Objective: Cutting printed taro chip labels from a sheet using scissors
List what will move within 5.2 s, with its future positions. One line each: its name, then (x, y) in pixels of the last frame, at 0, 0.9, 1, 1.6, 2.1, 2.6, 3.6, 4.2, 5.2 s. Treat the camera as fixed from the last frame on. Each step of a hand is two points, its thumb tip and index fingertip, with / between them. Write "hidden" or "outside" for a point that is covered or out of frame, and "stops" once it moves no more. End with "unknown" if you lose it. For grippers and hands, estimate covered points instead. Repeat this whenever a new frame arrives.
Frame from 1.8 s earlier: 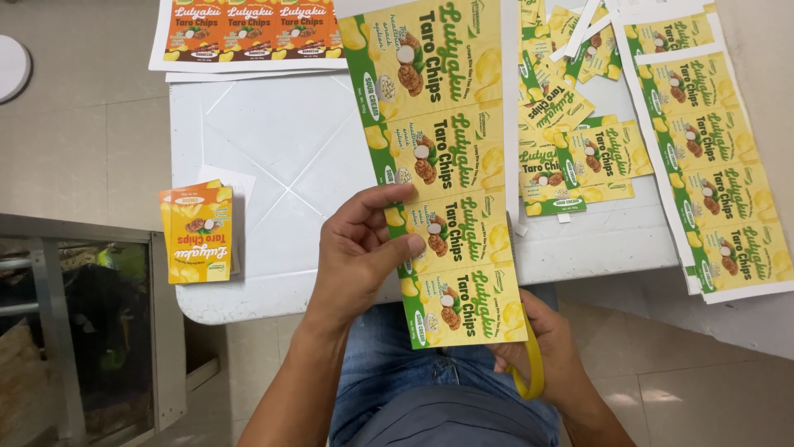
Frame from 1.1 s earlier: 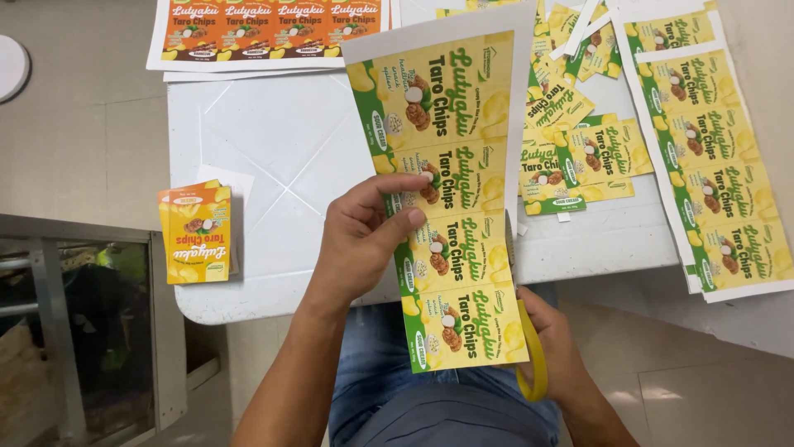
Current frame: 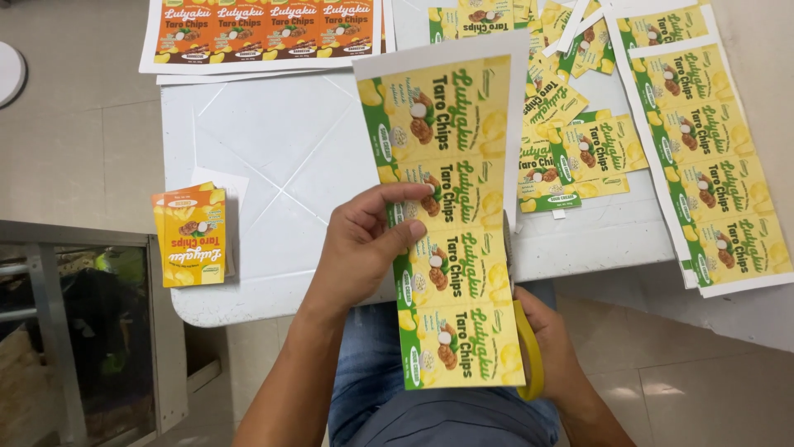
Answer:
strip of yellow-green taro chip labels: (448, 231) (450, 236) (450, 236) (458, 255) (460, 257) (462, 276) (464, 295) (469, 304) (469, 320)
left hand: (423, 224)/(427, 192) (426, 234)/(432, 199) (426, 234)/(432, 200) (433, 252)/(439, 216) (437, 258)/(440, 217) (442, 228)/(444, 204) (447, 242)/(451, 217) (451, 253)/(455, 226) (449, 238)/(454, 221)
right hand: (484, 343)/(481, 292) (482, 336)/(482, 286) (481, 337)/(481, 287) (484, 331)/(485, 281) (486, 334)/(488, 281) (484, 332)/(486, 278) (487, 330)/(487, 279) stops

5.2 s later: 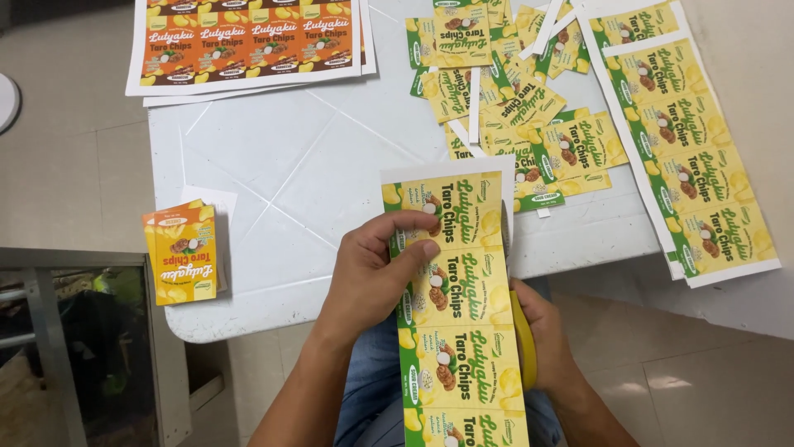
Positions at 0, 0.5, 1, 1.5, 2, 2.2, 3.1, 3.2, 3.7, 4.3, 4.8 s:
strip of yellow-green taro chip labels: (455, 324) (457, 325) (458, 333) (458, 336) (458, 336) (459, 340) (438, 302) (423, 280) (397, 227) (368, 181) (329, 192)
yellow-handled scissors: (515, 298) (516, 298) (518, 299) (519, 293) (518, 291) (519, 280) (487, 225) (474, 203) (476, 170) (496, 180) (509, 298)
left hand: (432, 244)/(436, 227) (433, 244)/(436, 226) (436, 251)/(439, 232) (437, 253)/(440, 234) (437, 253)/(440, 232) (438, 255)/(442, 234) (415, 228)/(413, 194) (397, 206)/(392, 168) (384, 187)/(333, 110) (375, 199)/(361, 160) (330, 214)/(283, 185)
right hand: (477, 327)/(478, 278) (477, 326)/(479, 279) (480, 321)/(481, 276) (478, 320)/(483, 269) (479, 314)/(482, 270) (481, 303)/(481, 266) (458, 244)/(458, 234) (450, 209)/(448, 221) (442, 207)/(456, 179) (447, 195)/(460, 187) (525, 336)/(474, 287)

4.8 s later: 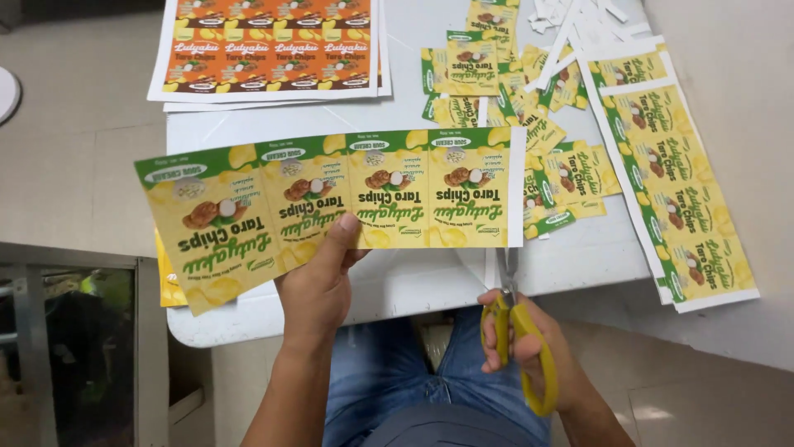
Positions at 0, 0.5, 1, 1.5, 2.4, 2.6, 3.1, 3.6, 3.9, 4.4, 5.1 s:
strip of yellow-green taro chip labels: (346, 201) (328, 207) (338, 217) (341, 219) (341, 221) (341, 220) (342, 221) (348, 236) (346, 237) (346, 237) (354, 245)
yellow-handled scissors: (514, 310) (510, 310) (509, 300) (511, 299) (508, 299) (507, 299) (507, 298) (511, 300) (508, 299) (507, 297) (518, 292)
left hand: (347, 221)/(301, 192) (337, 227)/(291, 200) (347, 235)/(305, 210) (349, 237)/(302, 209) (348, 243)/(310, 212) (349, 243)/(316, 215) (349, 244)/(315, 216) (356, 259)/(328, 232) (355, 260)/(316, 229) (355, 259)/(316, 228) (360, 266)/(320, 235)
right hand: (531, 346)/(478, 300) (529, 350)/(475, 302) (525, 340)/(475, 295) (525, 340)/(476, 294) (510, 332)/(477, 298) (508, 332)/(478, 299) (502, 330)/(478, 299) (519, 332)/(478, 296) (509, 331)/(478, 296) (501, 329)/(479, 295) (518, 323)/(482, 289)

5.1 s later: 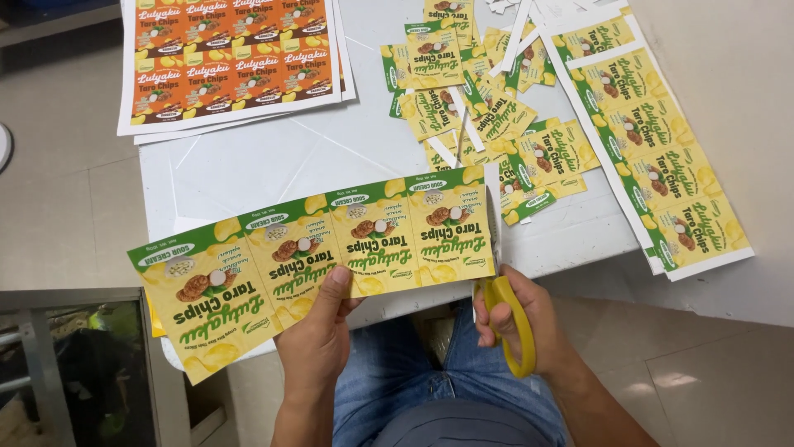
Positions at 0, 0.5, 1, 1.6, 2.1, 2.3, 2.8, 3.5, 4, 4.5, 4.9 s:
strip of yellow-green taro chip labels: (333, 252) (334, 254) (341, 263) (342, 265) (341, 262) (335, 245) (299, 200) (344, 211) (345, 214) stops
yellow-handled scissors: (500, 279) (499, 277) (509, 277) (507, 269) (504, 263) (508, 223) (470, 295) (456, 288) stops
left hand: (338, 273)/(298, 246) (340, 275)/(296, 245) (346, 284)/(311, 256) (345, 286)/(307, 258) (346, 281)/(320, 257) (343, 265)/(316, 244) (310, 222)/(314, 240) (354, 235)/(368, 251) (357, 236)/(376, 253) stops
right hand: (500, 312)/(467, 279) (489, 310)/(469, 280) (505, 310)/(466, 273) (497, 303)/(469, 273) (489, 289)/(479, 281) (544, 225)/(487, 240) (480, 326)/(441, 296) (465, 328)/(424, 283) stops

